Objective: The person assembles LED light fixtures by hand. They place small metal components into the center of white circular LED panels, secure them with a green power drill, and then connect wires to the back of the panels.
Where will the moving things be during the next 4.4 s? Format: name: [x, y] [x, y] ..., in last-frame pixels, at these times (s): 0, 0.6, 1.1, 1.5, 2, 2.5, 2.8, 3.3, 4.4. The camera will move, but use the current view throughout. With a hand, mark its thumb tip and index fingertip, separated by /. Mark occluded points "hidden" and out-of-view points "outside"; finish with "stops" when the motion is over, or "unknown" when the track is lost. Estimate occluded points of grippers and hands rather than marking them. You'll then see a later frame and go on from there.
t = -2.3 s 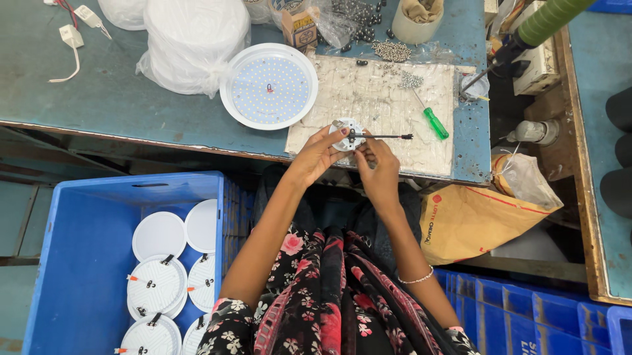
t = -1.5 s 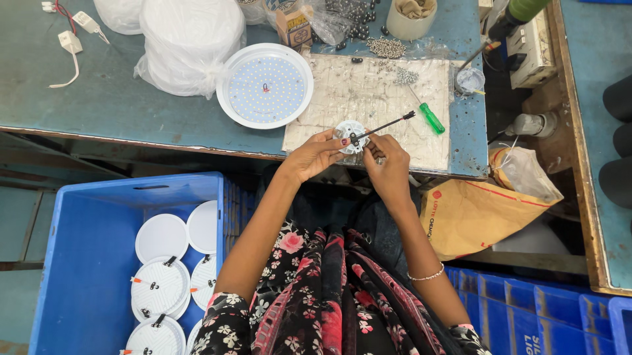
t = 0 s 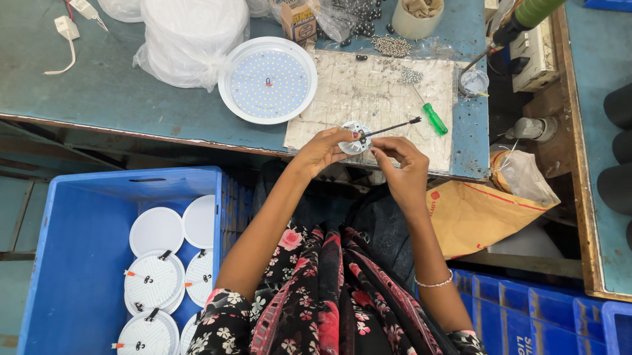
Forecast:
green electric screwdriver: [528, 15] [528, 15] [528, 15] [528, 15] [528, 15] [528, 15] [528, 15] [528, 15] [555, 27]
right hand: [376, 152]/[376, 139] [369, 153]/[373, 131] [373, 166]/[369, 145] [376, 114]/[373, 108] [388, 102]/[386, 99] [391, 116]/[386, 114] [368, 125]/[366, 125] [366, 127]/[364, 128] outside/[566, 17]

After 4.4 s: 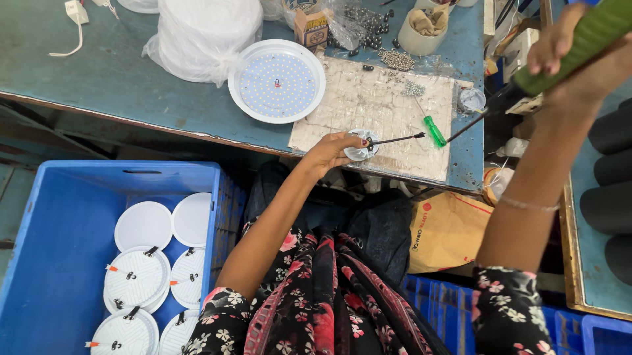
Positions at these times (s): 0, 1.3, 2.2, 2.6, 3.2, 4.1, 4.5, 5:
green electric screwdriver: [568, 54] [513, 54] [527, 62] [520, 99] [506, 92] [502, 108] [532, 92] [520, 65]
right hand: outside/[567, 50] [560, 107]/[477, 70] [554, 99]/[475, 68] [586, 137]/[487, 99] [560, 133]/[489, 90] [550, 167]/[491, 112] [568, 139]/[502, 88] [558, 108]/[490, 72]

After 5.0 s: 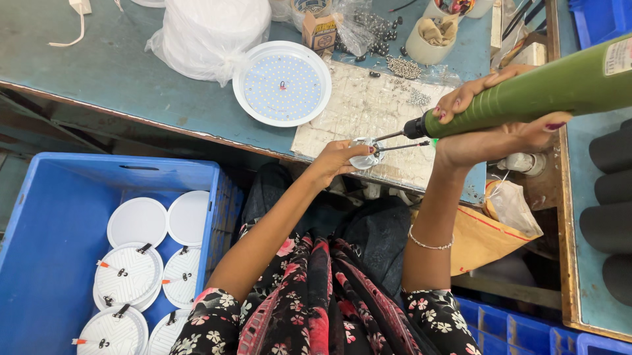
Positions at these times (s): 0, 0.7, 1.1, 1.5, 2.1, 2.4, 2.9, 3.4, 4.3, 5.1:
small round white LED spotlight with black lead: [365, 153] [364, 153] [363, 150] [370, 150] [377, 149] stops
green electric screwdriver: [528, 96] [521, 90] [543, 67] [595, 103] [542, 68] [513, 72] [523, 77] [524, 79] [523, 83] [524, 56]
left hand: [368, 149]/[368, 150] [369, 152]/[370, 150] [366, 145]/[368, 146] [375, 141]/[376, 146] [382, 165]/[381, 136] [388, 170]/[391, 133] [390, 168]/[392, 135] [391, 168]/[392, 138] [389, 164]/[391, 133] [388, 169]/[388, 137]
right hand: [560, 132]/[493, 90] [470, 78]/[486, 74] [522, 61]/[522, 54] outside/[572, 96] [617, 75]/[519, 66] [579, 80]/[500, 60] [574, 92]/[500, 63] [562, 100]/[493, 68] [562, 92]/[481, 81] [564, 82]/[482, 64]

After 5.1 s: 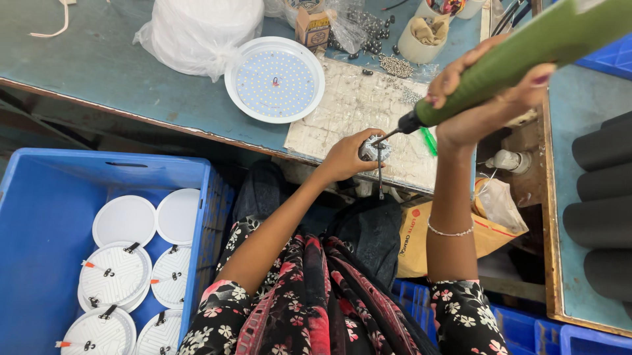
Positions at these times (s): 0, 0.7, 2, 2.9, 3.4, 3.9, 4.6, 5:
small round white LED spotlight with black lead: [374, 149] [374, 147] [376, 168] [394, 153] [392, 136] [390, 132] [392, 138] [392, 138]
green electric screwdriver: [513, 59] [478, 49] [568, 62] stops
white LED driver with wires and connector: hidden hidden hidden hidden outside [153, 29] [357, 153] [363, 158]
left hand: [383, 167]/[382, 135] [382, 164]/[381, 133] [354, 143]/[372, 149] [137, 47]/[109, 35] outside outside [328, 148]/[326, 153] [340, 152]/[340, 134]
right hand: [554, 85]/[477, 66] [505, 83]/[437, 67] [357, 191]/[399, 142] [380, 158]/[407, 139] [381, 138]/[402, 128] [375, 138]/[401, 121] [427, 191]/[412, 176] [404, 173]/[402, 164]

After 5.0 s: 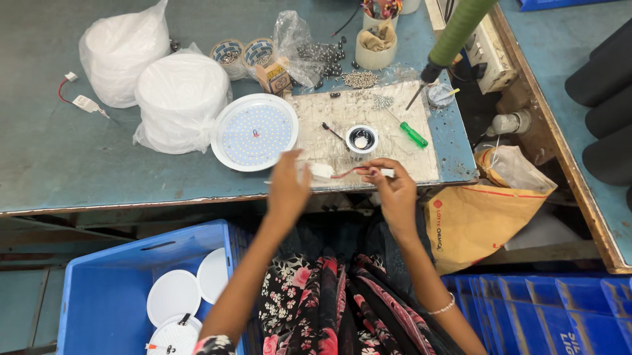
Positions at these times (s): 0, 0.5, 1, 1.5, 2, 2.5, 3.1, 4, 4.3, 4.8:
white LED driver with wires and connector: [320, 171] [302, 150] [294, 141] [295, 137] [307, 165] [339, 219] [344, 227] [343, 234] [363, 212] [363, 215]
short black connector wire: [347, 22] [347, 22] [349, 50] [353, 95] [359, 175] [375, 219] [375, 209] stops
left hand: [311, 171]/[306, 154] [316, 132]/[323, 121] [301, 134]/[299, 125] [301, 128]/[310, 117] [317, 143]/[327, 144] [362, 200]/[367, 190] [363, 200]/[364, 199] [360, 209]/[367, 201] [362, 214]/[366, 207] [363, 217]/[366, 213]
right hand: [373, 169]/[369, 161] [337, 59]/[336, 52] [335, 33]/[333, 34] [326, 19]/[329, 17] [404, 186]/[405, 180] [381, 202]/[386, 184] [384, 202]/[380, 194] [385, 203]/[383, 199] [383, 209]/[381, 203] [381, 213]/[380, 207]

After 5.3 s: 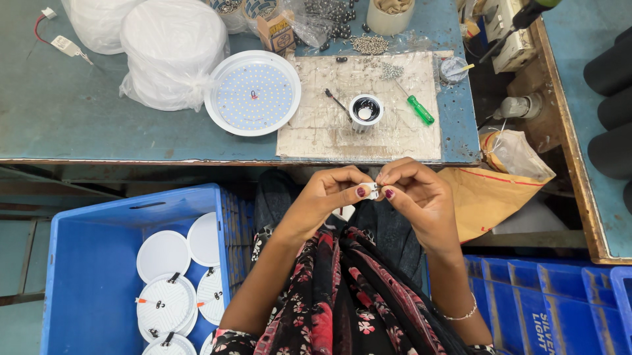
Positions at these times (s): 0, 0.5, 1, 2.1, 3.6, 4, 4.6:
white LED driver with wires and connector: [345, 211] [336, 230] [332, 229] [320, 212] [323, 210] [325, 210] [336, 216]
short black connector wire: [378, 187] [376, 190] [372, 192] [369, 186] hidden hidden [399, 174]
left hand: [365, 193]/[373, 191] [356, 193]/[365, 199] [355, 190]/[362, 198] [357, 185]/[357, 194] [362, 186]/[365, 190] [363, 185]/[369, 185] [362, 185]/[371, 186]
right hand: [387, 193]/[387, 184] [380, 195]/[385, 185] [376, 197]/[378, 190] [373, 202]/[376, 186] [372, 198]/[376, 181] [371, 195]/[374, 178] [396, 182]/[400, 165]

